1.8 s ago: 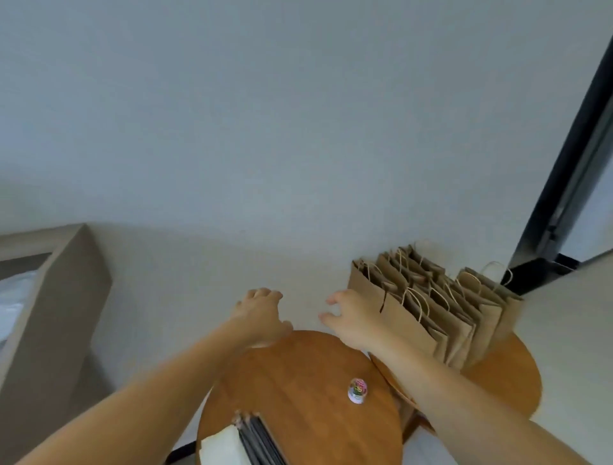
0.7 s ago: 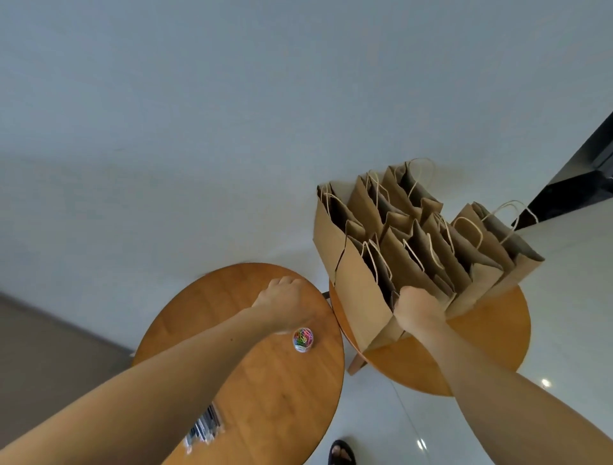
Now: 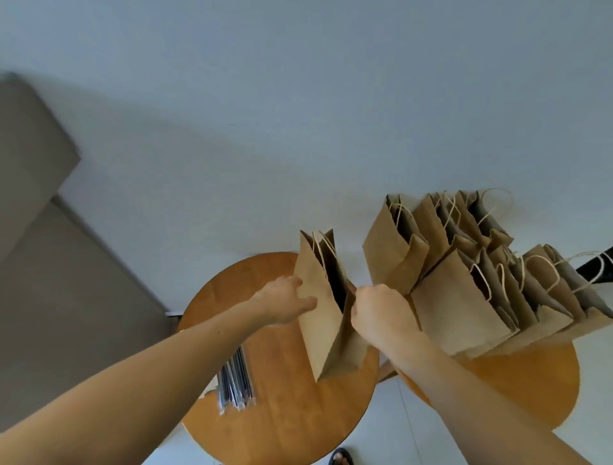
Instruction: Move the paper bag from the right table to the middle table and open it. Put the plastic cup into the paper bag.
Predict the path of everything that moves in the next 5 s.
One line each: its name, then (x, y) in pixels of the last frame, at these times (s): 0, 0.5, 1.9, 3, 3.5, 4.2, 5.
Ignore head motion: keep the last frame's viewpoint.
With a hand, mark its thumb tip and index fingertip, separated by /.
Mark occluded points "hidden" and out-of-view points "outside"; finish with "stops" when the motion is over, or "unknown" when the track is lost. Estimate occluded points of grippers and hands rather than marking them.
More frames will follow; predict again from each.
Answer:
brown paper bag: (328, 307) (260, 358) (275, 347) (172, 360) stops
clear lidded plastic cup: hidden hidden hidden outside outside outside (230, 230)
left hand: (318, 298)/(301, 280) (278, 360)/(256, 350) (261, 351)/(253, 352) outside outside outside (172, 213)/(170, 173)
right hand: (354, 297)/(357, 304) (286, 376)/(295, 389) (298, 340)/(307, 331) outside outside outside (201, 232)/(236, 177)

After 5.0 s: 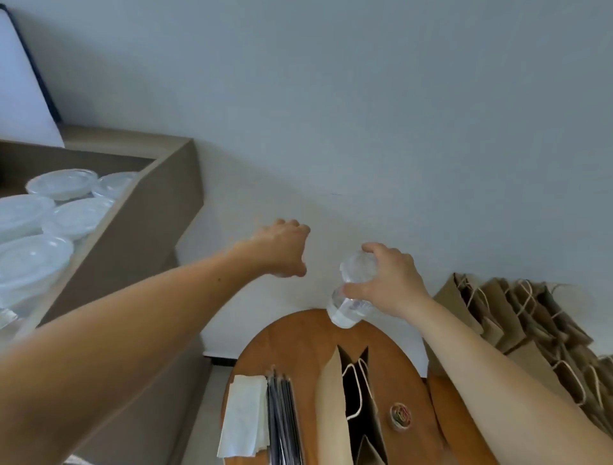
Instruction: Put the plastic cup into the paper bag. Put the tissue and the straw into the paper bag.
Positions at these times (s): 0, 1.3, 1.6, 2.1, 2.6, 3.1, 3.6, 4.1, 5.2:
brown paper bag: (349, 410) (361, 409) (352, 405) (358, 400) (357, 390) (358, 388) (362, 391) (354, 395) (354, 395)
clear lidded plastic cup: (351, 290) (364, 351) (365, 384) (338, 398) (338, 407) (335, 402) (354, 398) stops
left hand: (305, 267)/(304, 232) (329, 383)/(328, 407) (323, 390)/(323, 409) (323, 402)/(324, 412) (328, 401)/(329, 406) (324, 389)/(326, 398) (342, 396)/(333, 371) (252, 365)/(249, 360) (219, 406)/(215, 400)
right hand: (338, 289)/(362, 245) (360, 372)/(355, 317) (367, 406)/(346, 352) (335, 416)/(340, 369) (342, 418)/(339, 380) (334, 419)/(337, 378) (350, 364)/(351, 370) (278, 321)/(274, 321) (251, 418)/(257, 411)

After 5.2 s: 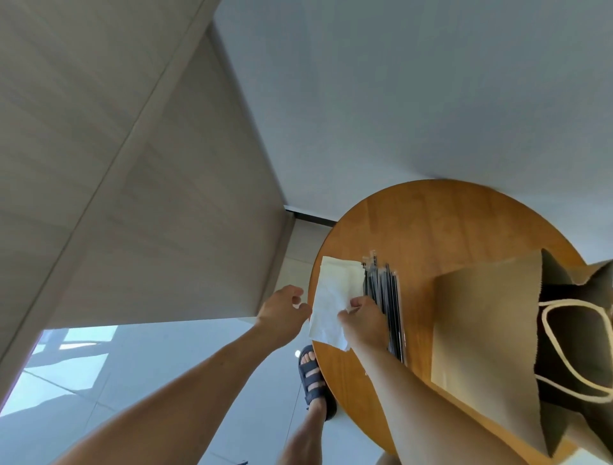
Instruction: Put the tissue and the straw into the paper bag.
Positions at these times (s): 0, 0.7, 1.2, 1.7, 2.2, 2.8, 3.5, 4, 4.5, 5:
brown paper bag: (522, 350) (522, 350) (522, 350) (522, 350) (522, 350) (522, 350) (522, 350) (538, 368) (542, 357) (532, 351)
white tissue: (335, 300) (339, 305) (345, 309) (349, 310) (411, 290) outside outside outside (568, 340) (508, 336)
wrapped black straw: hidden hidden (391, 320) (387, 315) (419, 307) outside outside outside (565, 350) (506, 348)
left hand: (306, 302)/(300, 289) (330, 292)/(332, 288) (342, 298)/(339, 292) (343, 295)/(348, 298) (418, 278)/(411, 270) outside (587, 204)/(581, 182) (570, 370)/(529, 378) (535, 357)/(525, 380) (518, 353)/(513, 380)
right hand: (343, 311)/(350, 304) (389, 315)/(396, 308) (389, 331)/(399, 326) (384, 318)/(384, 319) (409, 304)/(420, 311) outside outside outside (576, 360)/(591, 370) (505, 330)/(501, 335)

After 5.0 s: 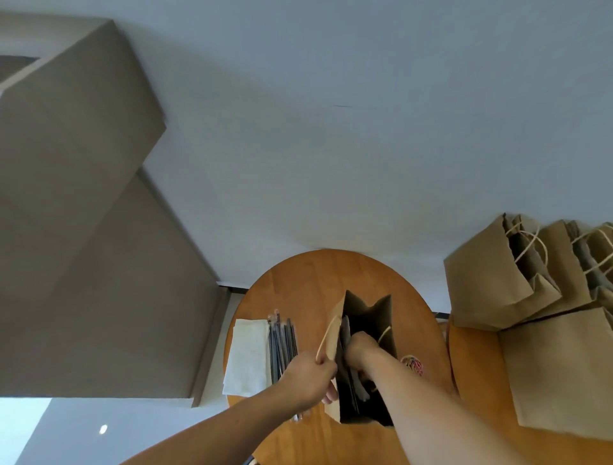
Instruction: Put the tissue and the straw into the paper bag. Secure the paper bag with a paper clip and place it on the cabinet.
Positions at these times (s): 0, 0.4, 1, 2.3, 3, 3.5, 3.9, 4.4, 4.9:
brown paper bag: (360, 360) (360, 354) (366, 357) (355, 358) (352, 354) (352, 390) (362, 394) (361, 394) (373, 384)
white tissue: (349, 353) (346, 356) (345, 360) (363, 354) hidden hidden hidden hidden hidden
left hand: (332, 356)/(335, 377) (321, 356)/(328, 379) (320, 358)/(327, 380) (366, 395)/(361, 373) (358, 370)/(348, 375) (346, 381)/(332, 400) (342, 388)/(331, 388) (355, 374)/(347, 374) (365, 353)/(349, 365)
right hand: (346, 349)/(344, 353) (341, 346)/(338, 353) (346, 355)/(346, 353) (380, 336)/(375, 345) (370, 359)/(358, 345) (402, 359)/(377, 334) (399, 379)/(407, 384) (382, 376)/(387, 371) (413, 328)/(406, 333)

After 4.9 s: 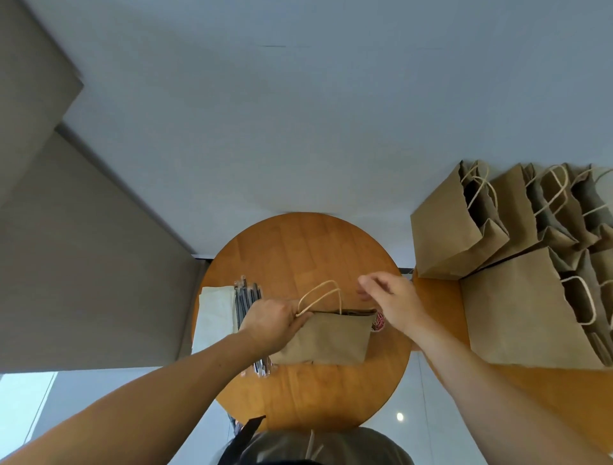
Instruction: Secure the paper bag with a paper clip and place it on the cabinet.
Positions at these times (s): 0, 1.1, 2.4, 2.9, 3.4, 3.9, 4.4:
brown paper bag: (326, 336) (333, 332) (309, 346) stops
left hand: (312, 307)/(297, 319) (312, 306)/(306, 312) (309, 312)/(308, 313) (306, 315)/(304, 320) (307, 311)/(306, 308) stops
right hand: (359, 280)/(355, 285) (380, 315)/(379, 326) (331, 315)/(325, 309) (317, 305)/(310, 299) (323, 301)/(317, 298) (318, 297)/(310, 291) (318, 302)/(311, 299)

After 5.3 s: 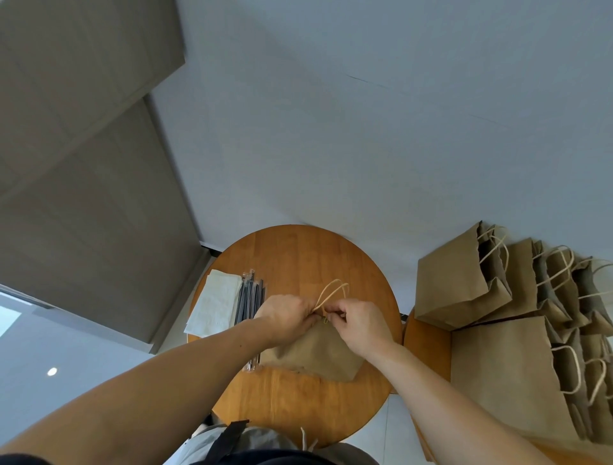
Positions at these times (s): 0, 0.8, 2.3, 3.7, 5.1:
brown paper bag: (314, 349) (314, 349) (315, 346) (316, 352) (185, 336)
paper clip: (325, 314) (333, 310) (325, 309) (325, 327) (181, 262)
left hand: (318, 310)/(314, 314) (319, 311)/(315, 311) (319, 309)/(314, 313) (321, 318)/(313, 321) (63, 313)/(50, 332)
right hand: (329, 312)/(323, 308) (333, 311)/(328, 303) (330, 304)/(323, 297) (324, 322)/(328, 319) (271, 235)/(281, 226)

